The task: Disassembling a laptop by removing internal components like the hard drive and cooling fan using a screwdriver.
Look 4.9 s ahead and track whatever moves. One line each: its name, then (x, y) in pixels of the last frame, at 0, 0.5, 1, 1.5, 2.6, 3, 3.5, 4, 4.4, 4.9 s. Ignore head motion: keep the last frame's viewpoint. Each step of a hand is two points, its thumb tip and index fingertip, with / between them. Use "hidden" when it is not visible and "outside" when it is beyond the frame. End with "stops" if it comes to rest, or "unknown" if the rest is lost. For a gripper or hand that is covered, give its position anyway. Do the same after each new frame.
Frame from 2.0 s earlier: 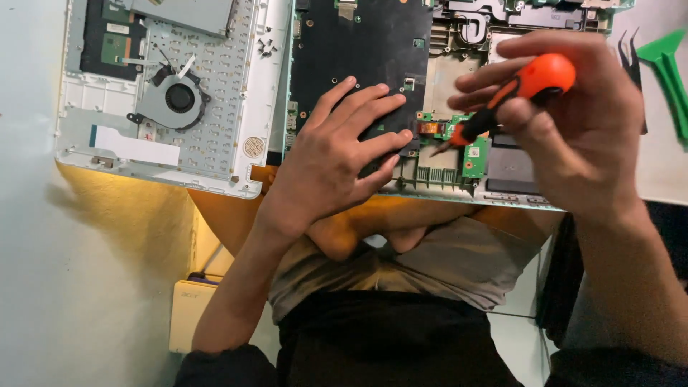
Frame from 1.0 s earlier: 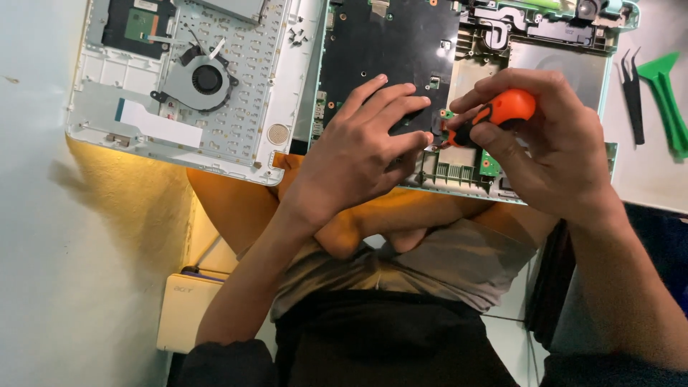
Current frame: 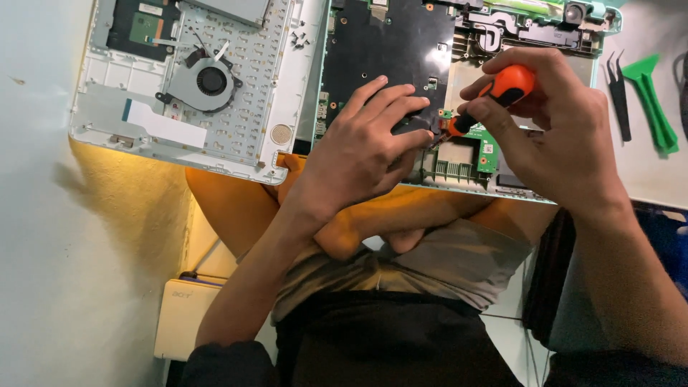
orange and black screwdriver: (490, 99) (478, 121) (475, 112) (463, 110) (473, 98) (462, 104) (467, 107) (488, 110) (478, 114) (490, 105)
left hand: (412, 149)/(424, 136) (417, 152)/(425, 140) (414, 153)/(419, 141) (414, 147)/(424, 126) (416, 146)/(420, 103) (415, 145)/(423, 107) (421, 145)/(421, 103) (419, 148)/(423, 111) (416, 148)/(421, 111) (418, 146)/(428, 123)
right hand: (473, 110)/(496, 64) (449, 125)/(513, 130) (458, 131)/(464, 91) (439, 122)/(455, 97) (444, 110)/(478, 81) (450, 129)/(457, 87) (443, 119)/(476, 104) (444, 130)/(488, 88) (464, 116)/(470, 92) (462, 107)/(494, 80)

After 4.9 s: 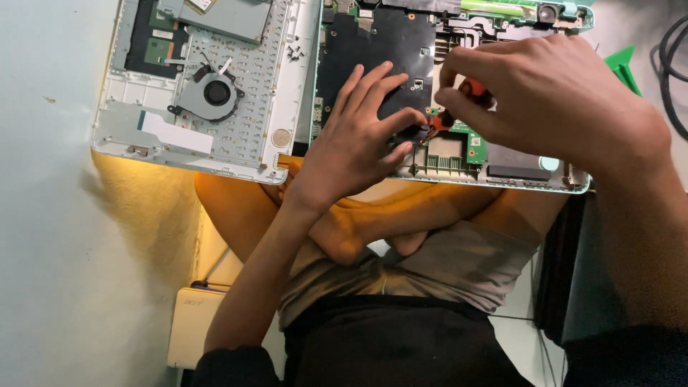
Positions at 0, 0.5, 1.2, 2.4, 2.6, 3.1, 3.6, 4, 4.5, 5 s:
orange and black screwdriver: (464, 99) (454, 106) (459, 95) (489, 61) (498, 66) (496, 95) (542, 74) (526, 101) (483, 139) (483, 139)
left hand: (406, 143)/(413, 120) (406, 148)/(414, 129) (407, 145)/(412, 131) (376, 136)/(371, 134) (290, 106)/(284, 105) (278, 80)/(271, 71) (336, 106)/(342, 90) (439, 159)/(443, 104) (437, 157)/(437, 119) (435, 155)/(435, 118)
right hand: (440, 102)/(466, 77) (439, 125)/(435, 77) (443, 106)/(457, 73) (504, 45)/(505, 38) (509, 49)/(509, 45) (474, 85)/(502, 73) (523, 62)/(555, 43) (491, 114)/(510, 91) (468, 159)/(474, 127) (471, 159)/(477, 128)

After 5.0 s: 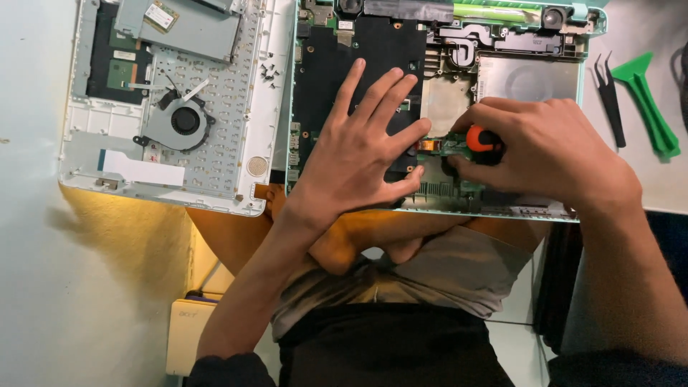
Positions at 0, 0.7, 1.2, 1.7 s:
orange and black screwdriver: (480, 140) (482, 132) (485, 138) (499, 144)
right hand: (465, 162)/(474, 127) (471, 160)/(468, 119) (467, 165)/(482, 119) (481, 161)/(491, 119)

